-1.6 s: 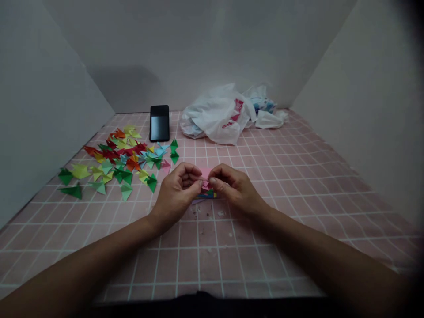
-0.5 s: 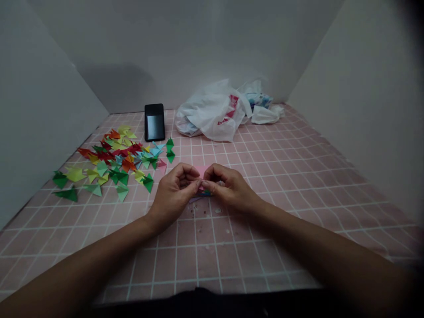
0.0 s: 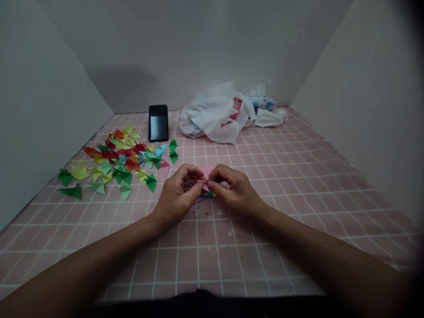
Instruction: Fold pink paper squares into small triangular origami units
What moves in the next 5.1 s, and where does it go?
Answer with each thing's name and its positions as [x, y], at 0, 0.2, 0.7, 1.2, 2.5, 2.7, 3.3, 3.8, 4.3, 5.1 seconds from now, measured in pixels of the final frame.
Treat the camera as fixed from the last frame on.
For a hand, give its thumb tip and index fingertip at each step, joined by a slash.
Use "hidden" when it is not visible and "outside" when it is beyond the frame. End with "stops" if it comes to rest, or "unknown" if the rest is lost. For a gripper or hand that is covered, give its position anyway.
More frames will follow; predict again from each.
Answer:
left hand: [206, 184]/[202, 178] [204, 182]/[200, 176] [202, 184]/[198, 175] [206, 185]/[203, 177] [206, 180]/[203, 184] [207, 180]/[203, 186] [209, 183]/[203, 190] [210, 184]/[203, 190] [206, 176]/[200, 188] [206, 178]/[201, 185]
right hand: [208, 183]/[213, 187] [210, 181]/[213, 186] [208, 182]/[212, 188] [212, 180]/[211, 187] [203, 186]/[210, 191] [207, 183]/[210, 193] stops

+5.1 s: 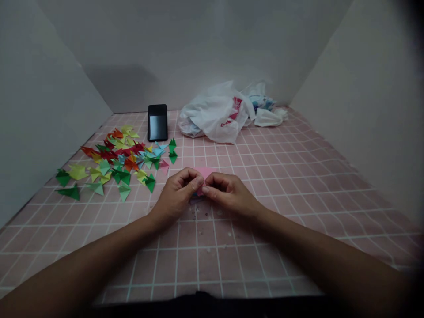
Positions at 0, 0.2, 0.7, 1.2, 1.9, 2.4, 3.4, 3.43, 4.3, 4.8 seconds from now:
left hand: [206, 178]/[201, 185] [206, 181]/[204, 183] [203, 175]/[200, 181] [205, 177]/[201, 179] [204, 174]/[200, 183] [207, 181]/[205, 180] [207, 182]/[202, 174] [207, 182]/[202, 174] [203, 183]/[200, 172] [201, 183]/[195, 173]
right hand: [203, 188]/[207, 195] [203, 187]/[208, 194] [207, 185]/[208, 194] [205, 187]/[207, 193] [210, 185]/[209, 189] [207, 185]/[210, 191] [207, 183]/[211, 188] [207, 183]/[211, 188] [212, 181]/[210, 187] [210, 185]/[210, 192]

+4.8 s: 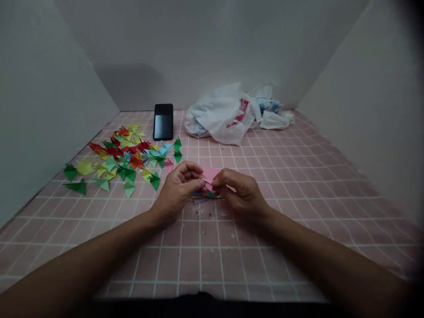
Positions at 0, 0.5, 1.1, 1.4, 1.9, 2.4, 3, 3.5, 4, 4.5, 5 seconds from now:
left hand: [206, 183]/[201, 172] [207, 174]/[203, 173] [209, 178]/[202, 174] [206, 178]/[199, 175] [206, 184]/[205, 183] [208, 183]/[204, 181] [209, 185]/[207, 184] [207, 183]/[203, 181] [208, 181]/[205, 182] [206, 177]/[202, 175] [206, 175]/[200, 175]
right hand: [215, 185]/[215, 192] [217, 184]/[216, 191] [215, 183]/[216, 190] [214, 181]/[213, 182] [207, 187]/[211, 189] [214, 180]/[216, 191] [213, 183]/[216, 191] [213, 184]/[215, 191] [218, 181]/[219, 189] [215, 180]/[215, 182] [213, 182]/[214, 184]

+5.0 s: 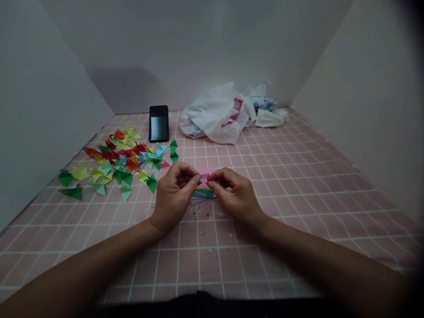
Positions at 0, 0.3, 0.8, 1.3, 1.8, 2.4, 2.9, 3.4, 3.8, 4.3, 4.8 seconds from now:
left hand: [201, 176]/[195, 176] [203, 176]/[197, 177] [206, 179]/[196, 179] [208, 182]/[201, 179] [208, 182]/[199, 179] [210, 181]/[203, 175] [209, 179]/[206, 183] [208, 179]/[205, 184] stops

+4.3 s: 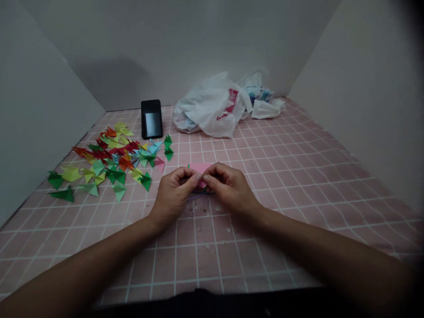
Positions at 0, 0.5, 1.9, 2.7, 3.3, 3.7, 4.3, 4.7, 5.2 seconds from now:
left hand: [203, 175]/[202, 181] [204, 177]/[202, 182] [206, 180]/[202, 177] [197, 176]/[194, 167] [198, 182]/[201, 169] [199, 179]/[199, 168] [198, 180]/[197, 173] [200, 179]/[197, 174] [198, 173]/[194, 168]

